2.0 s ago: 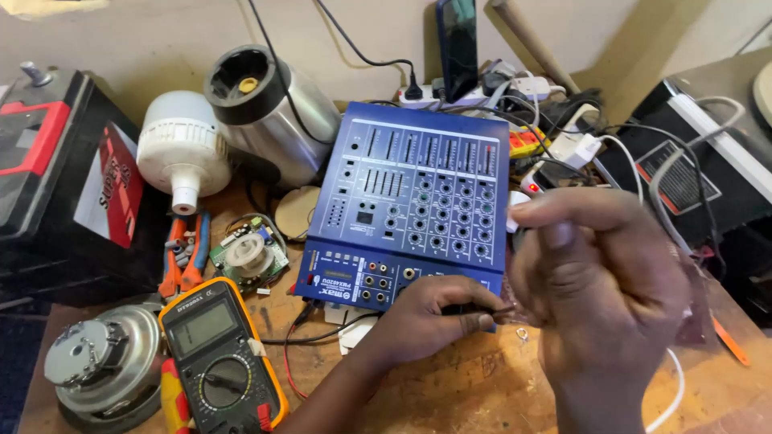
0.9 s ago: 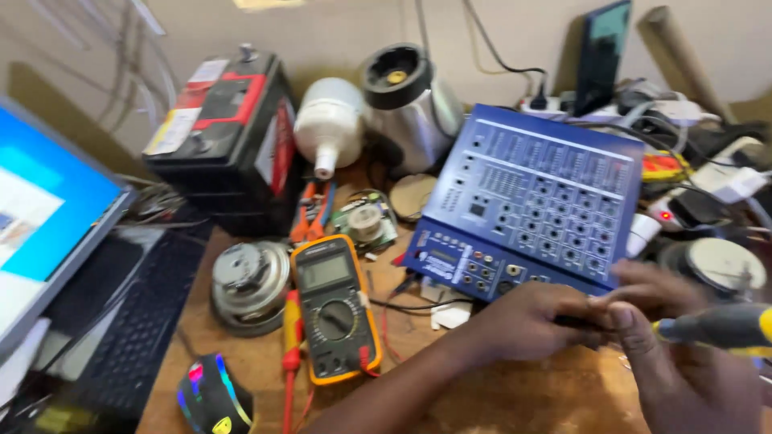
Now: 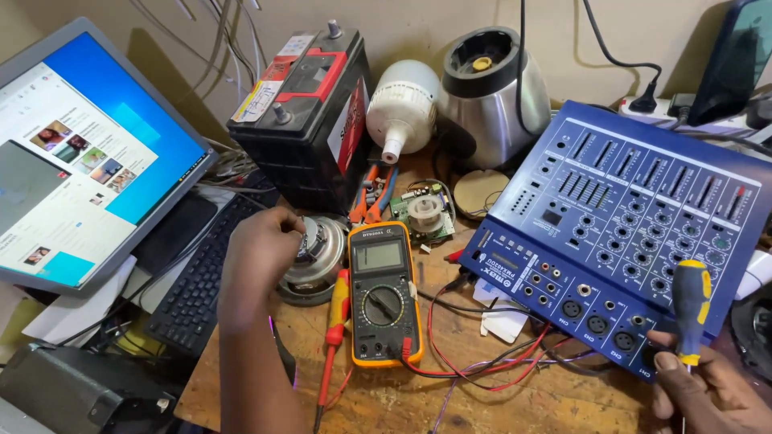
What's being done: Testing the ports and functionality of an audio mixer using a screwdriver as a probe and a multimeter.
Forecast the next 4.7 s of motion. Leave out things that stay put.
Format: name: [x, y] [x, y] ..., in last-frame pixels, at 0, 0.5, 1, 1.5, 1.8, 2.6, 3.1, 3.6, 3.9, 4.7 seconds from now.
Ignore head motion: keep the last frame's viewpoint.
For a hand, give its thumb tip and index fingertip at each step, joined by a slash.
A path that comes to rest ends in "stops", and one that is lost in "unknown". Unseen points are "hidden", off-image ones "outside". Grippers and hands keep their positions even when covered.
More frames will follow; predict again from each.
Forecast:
screwdriver with blue-grey and yellow handle: [690, 328] [690, 327] [690, 329] [688, 327] [688, 325] [685, 323] [684, 323] [685, 324] [681, 324] [672, 328]
left hand: [284, 240]/[308, 234] [304, 243]/[312, 242] [312, 246]/[309, 243] [299, 226]/[302, 225] [272, 219]/[280, 217] [295, 212]/[304, 214] [276, 205]/[287, 199] [311, 213]/[321, 219] [298, 200]/[303, 206] [272, 225]/[279, 226]

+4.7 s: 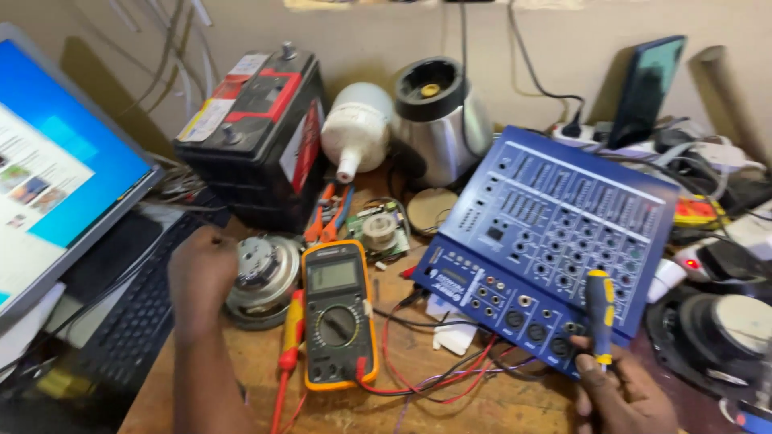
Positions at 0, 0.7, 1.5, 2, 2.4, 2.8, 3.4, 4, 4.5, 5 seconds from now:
screwdriver with blue-grey and yellow handle: [601, 333] [626, 345] [706, 322] [717, 342] [725, 344] [728, 340] [728, 325] [768, 308] [731, 312] [714, 318]
left hand: [220, 247]/[227, 248] [575, 379]/[578, 369] [560, 354]/[556, 341] [554, 358]/[554, 350] [555, 358]/[554, 349] [555, 363]/[554, 353] [548, 355]/[550, 346] [553, 326]/[556, 324] [512, 301]/[524, 303] [512, 301]/[525, 301]
right hand: [581, 361]/[575, 339] [605, 366]/[579, 355] [666, 315]/[647, 310] [687, 326]/[671, 326] [696, 325]/[677, 324] [698, 328]/[676, 325] [660, 333]/[646, 324] [669, 315]/[663, 303] [634, 319]/[634, 298] [622, 324]/[622, 301]

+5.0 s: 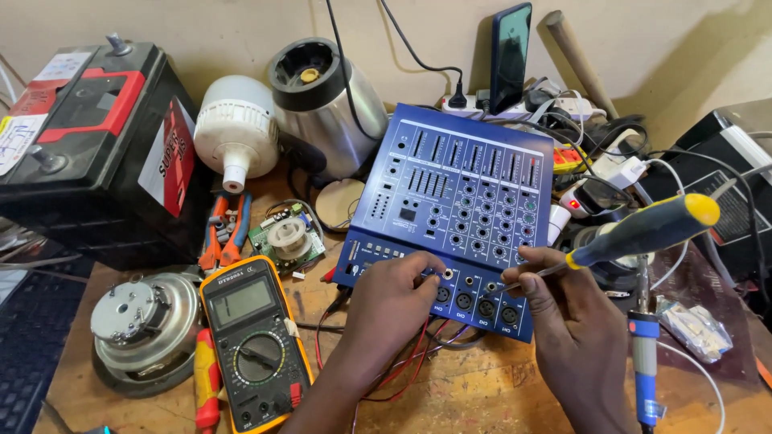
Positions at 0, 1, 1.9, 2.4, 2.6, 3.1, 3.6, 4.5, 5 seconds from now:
screwdriver with blue-grey and yellow handle: [597, 251] [579, 258] [572, 282] [553, 288] [547, 290] [560, 293] [550, 298] [568, 315] [598, 293]
left hand: [432, 278]/[444, 275] [433, 279]/[444, 277] [499, 304]/[497, 304] [496, 309]/[486, 316] [485, 309]/[479, 317] [497, 305]/[490, 306] [490, 307]/[485, 312] [499, 311]/[497, 311] [481, 302]/[500, 296]
right hand: [529, 276]/[525, 254] [509, 286]/[509, 272] [517, 295]/[504, 272] [507, 296]/[495, 290] [506, 296]/[494, 290] [507, 295]/[495, 303] [504, 302]/[493, 297] [523, 318]/[579, 289] [550, 284]/[613, 250]

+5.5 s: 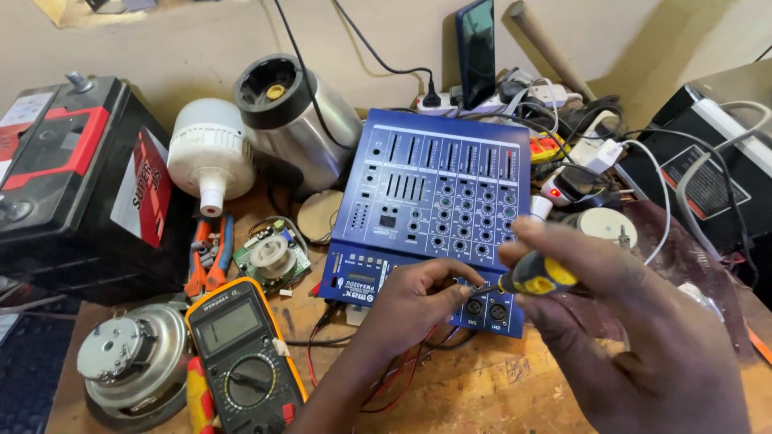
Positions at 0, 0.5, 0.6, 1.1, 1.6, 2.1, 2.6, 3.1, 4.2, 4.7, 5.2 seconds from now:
screwdriver with blue-grey and yellow handle: [531, 277] [536, 283] [549, 280] [532, 284] [521, 295] [541, 267] [551, 271] [555, 269] [559, 272] [594, 288] [627, 296]
left hand: [469, 291]/[481, 288] [474, 303]/[485, 301] [478, 303]/[488, 295] [482, 303]/[488, 298] [481, 303]/[491, 297] [485, 302]/[490, 299] [478, 300]/[485, 295] [444, 276]/[459, 278] [431, 282]/[453, 263] [435, 276]/[451, 260] [431, 296]/[456, 269]
right hand: [532, 299]/[524, 225] [532, 296]/[536, 225] [500, 281]/[561, 244] [491, 292]/[547, 249] [508, 310]/[497, 255] [501, 278]/[560, 229] [507, 278]/[549, 227] [508, 278]/[576, 216] [518, 290]/[576, 221] [540, 254]/[561, 257] [617, 247]/[587, 262]

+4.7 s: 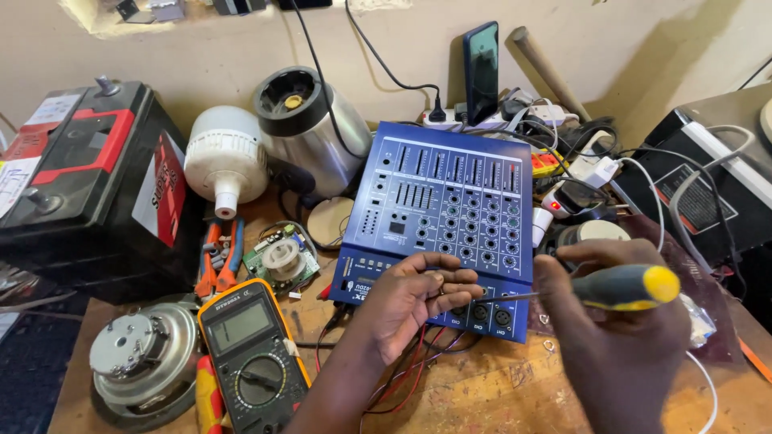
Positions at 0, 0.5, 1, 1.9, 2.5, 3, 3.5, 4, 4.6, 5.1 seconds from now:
screwdriver with blue-grey and yellow handle: [597, 289] [627, 297] [595, 279] [631, 274] [621, 274] [581, 288] [572, 288] [560, 313] [561, 303] [570, 276]
left hand: [442, 281]/[458, 265] [438, 300]/[463, 273] [442, 296]/[465, 272] [461, 285]/[464, 281] [456, 280]/[467, 281] [453, 285]/[469, 292] [451, 290]/[469, 293] [451, 289]/[469, 294] [454, 288]/[470, 293] [469, 301]/[482, 306]
right hand: [546, 258]/[566, 260] [617, 251]/[590, 266] [630, 239]/[595, 237] [685, 233]/[640, 235] [572, 285]/[567, 268] [540, 303]/[537, 288] [528, 313]/[520, 285] [504, 312]/[529, 331] [502, 311]/[516, 311] [517, 309]/[511, 287]

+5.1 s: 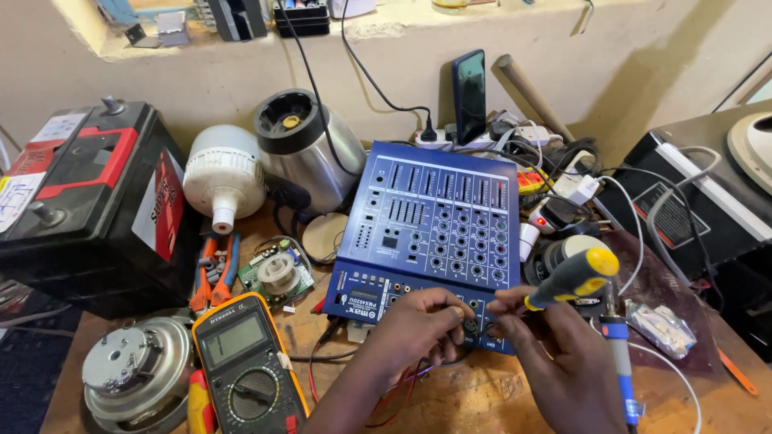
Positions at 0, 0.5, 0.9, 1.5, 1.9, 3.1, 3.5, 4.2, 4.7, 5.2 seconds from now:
screwdriver with blue-grey and yellow handle: [555, 289] [552, 298] [538, 304] [620, 286] [620, 286] [554, 250] [525, 243] [492, 262] [494, 270] [510, 300]
left hand: [460, 315]/[472, 320] [440, 320]/[463, 303] [437, 294]/[452, 290] [454, 303]/[466, 310] [457, 298]/[464, 304] [420, 283]/[434, 291] [419, 283]/[436, 291] [434, 310]/[444, 306] [450, 313]/[447, 316] [457, 313]/[456, 313]
right hand: [506, 322]/[500, 300] [505, 327]/[493, 316] [501, 330]/[490, 319] [566, 293]/[557, 284] [569, 292]/[560, 282] [503, 275]/[500, 264] [478, 277]/[473, 268] [454, 289]/[460, 279] [467, 291]/[458, 268] [492, 323]/[513, 224]

